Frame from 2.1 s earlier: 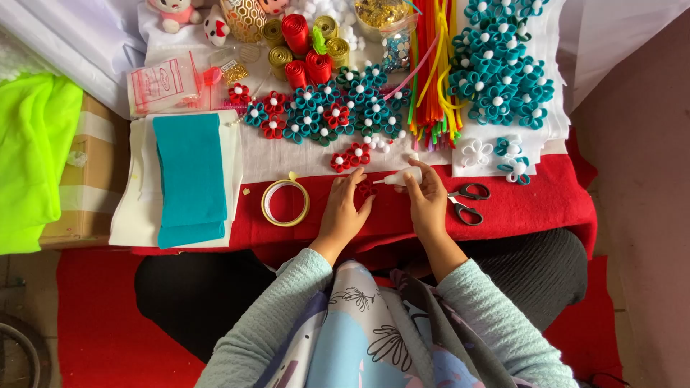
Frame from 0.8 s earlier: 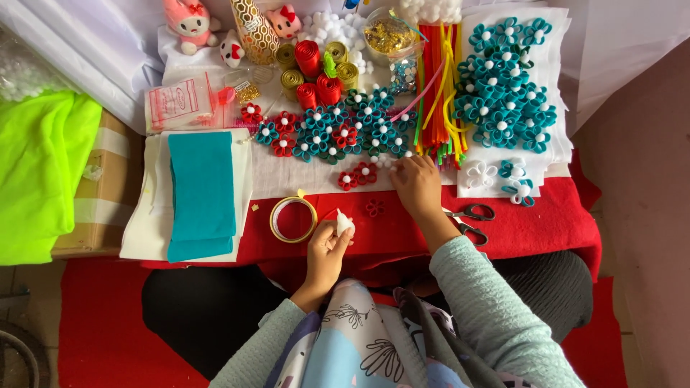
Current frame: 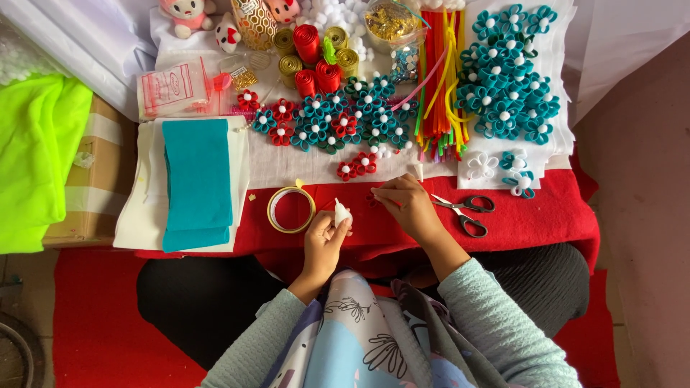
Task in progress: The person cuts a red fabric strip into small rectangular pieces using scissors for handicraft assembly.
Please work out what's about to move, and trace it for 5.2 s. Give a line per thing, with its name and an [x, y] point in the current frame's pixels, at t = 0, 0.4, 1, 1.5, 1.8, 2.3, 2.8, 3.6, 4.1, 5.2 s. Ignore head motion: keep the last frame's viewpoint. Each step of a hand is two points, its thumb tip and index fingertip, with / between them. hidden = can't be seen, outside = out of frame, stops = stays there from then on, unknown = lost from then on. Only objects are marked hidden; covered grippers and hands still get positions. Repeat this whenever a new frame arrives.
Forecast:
small white glue bottle: [342, 214] [341, 215] [341, 214] [341, 214] [341, 214] [395, 204] [450, 160] stops
white pointed glue cap: [416, 169] [416, 169] [416, 169] [416, 169] [416, 169] [416, 169] [416, 169] [416, 169] [406, 184] [389, 195]
left hand: [350, 219]/[349, 217] [350, 219]/[349, 218] [350, 219]/[348, 218] [350, 219]/[348, 218] [349, 222]/[347, 218] [384, 227]/[374, 189] [382, 206]/[368, 178] [384, 206]/[369, 179] [381, 210]/[368, 189] [378, 208]/[376, 196]
right hand: [377, 197]/[373, 192] [376, 200]/[376, 197] [377, 198]/[378, 196] [374, 199]/[375, 196] [375, 197]/[375, 190] [394, 215]/[402, 203] [448, 168]/[457, 163] [415, 179]/[422, 163] [405, 187]/[404, 179] [393, 201]/[391, 193]

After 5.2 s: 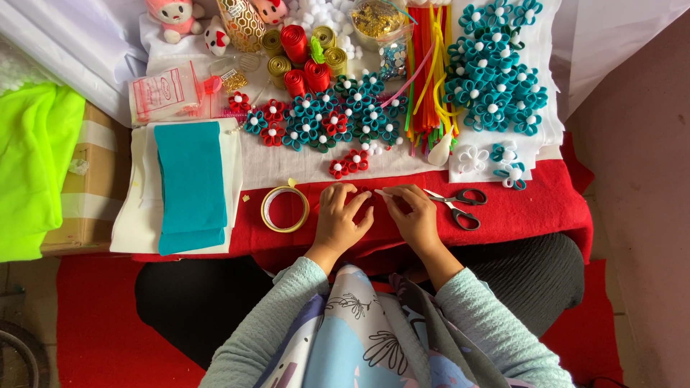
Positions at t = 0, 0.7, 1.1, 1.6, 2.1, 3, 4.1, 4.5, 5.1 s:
left hand: [371, 206]/[369, 194] [370, 206]/[368, 195] [370, 206]/[368, 193] [370, 205]/[367, 193] [370, 204]/[367, 193] [368, 205]/[364, 196] [371, 204]/[364, 178] stops

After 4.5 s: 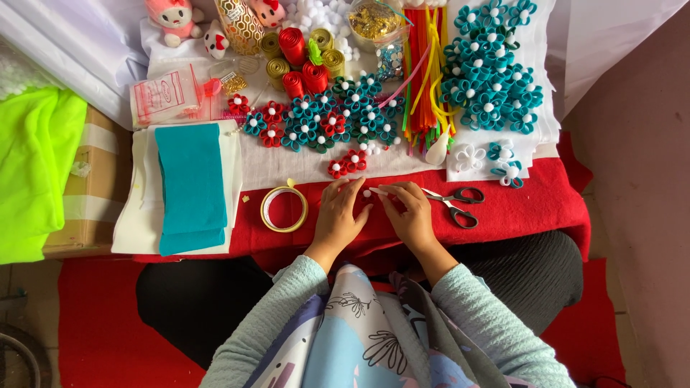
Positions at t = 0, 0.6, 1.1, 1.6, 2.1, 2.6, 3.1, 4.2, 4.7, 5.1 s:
left hand: [371, 206]/[365, 177] [371, 205]/[364, 180] [371, 205]/[360, 191] [371, 204]/[364, 192] stops

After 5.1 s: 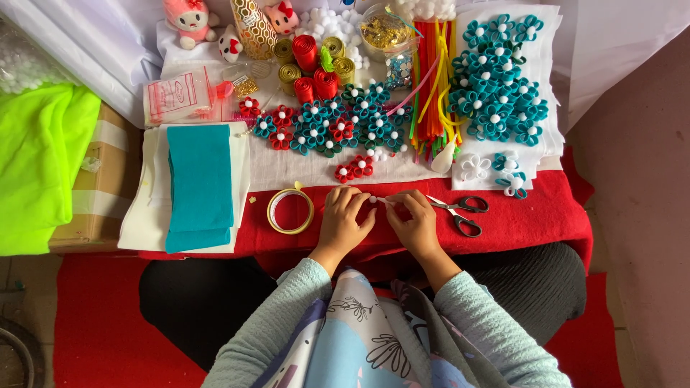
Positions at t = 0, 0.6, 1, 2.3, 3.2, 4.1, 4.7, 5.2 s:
left hand: [374, 209]/[369, 196] [373, 210]/[369, 187] [373, 207]/[368, 187] [377, 209]/[366, 179] stops
right hand: [388, 205]/[387, 200] [393, 204]/[391, 197] [394, 201]/[393, 194] [389, 203]/[389, 196] [390, 197]/[389, 190] [389, 198]/[387, 190] [393, 196]/[392, 187] [386, 193]/[385, 185]

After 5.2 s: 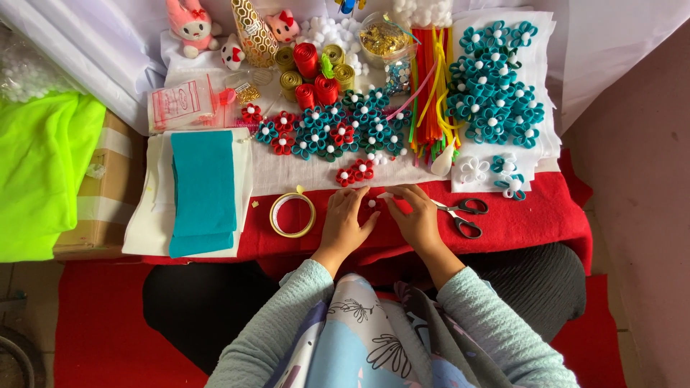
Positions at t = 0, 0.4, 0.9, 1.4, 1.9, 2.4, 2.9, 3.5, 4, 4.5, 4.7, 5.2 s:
white pointed glue cap: [385, 195] [382, 197] [388, 202] [388, 202] [384, 194] [370, 198] [383, 207] [383, 210] [386, 205] [389, 202] [390, 202] [401, 200]
right hand: [386, 198]/[386, 190] [382, 199]/[380, 191] [387, 203]/[384, 195] [388, 203]/[386, 196] [385, 198]/[384, 189] [369, 200]/[366, 193] [385, 209]/[384, 201] [384, 211]/[384, 204] [390, 211]/[393, 205] [394, 210]/[398, 202] [393, 209]/[398, 203] [399, 205]/[401, 198]

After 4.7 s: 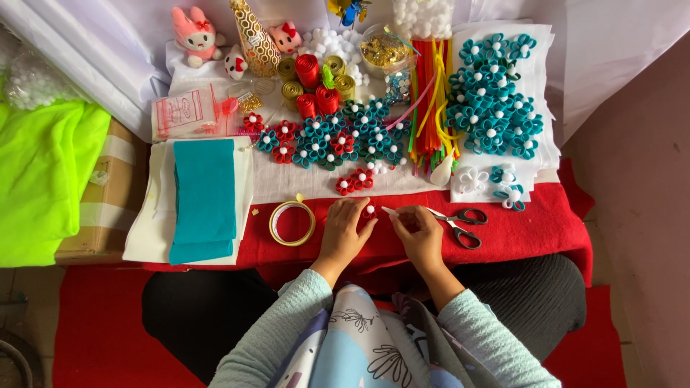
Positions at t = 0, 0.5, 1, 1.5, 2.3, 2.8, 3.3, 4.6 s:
right hand: [392, 218]/[397, 212] [398, 214]/[400, 208] [396, 214]/[400, 209] [392, 215]/[396, 211] [396, 212]/[400, 207] [373, 209]/[373, 202] [376, 211]/[376, 207] [380, 209]/[379, 205]

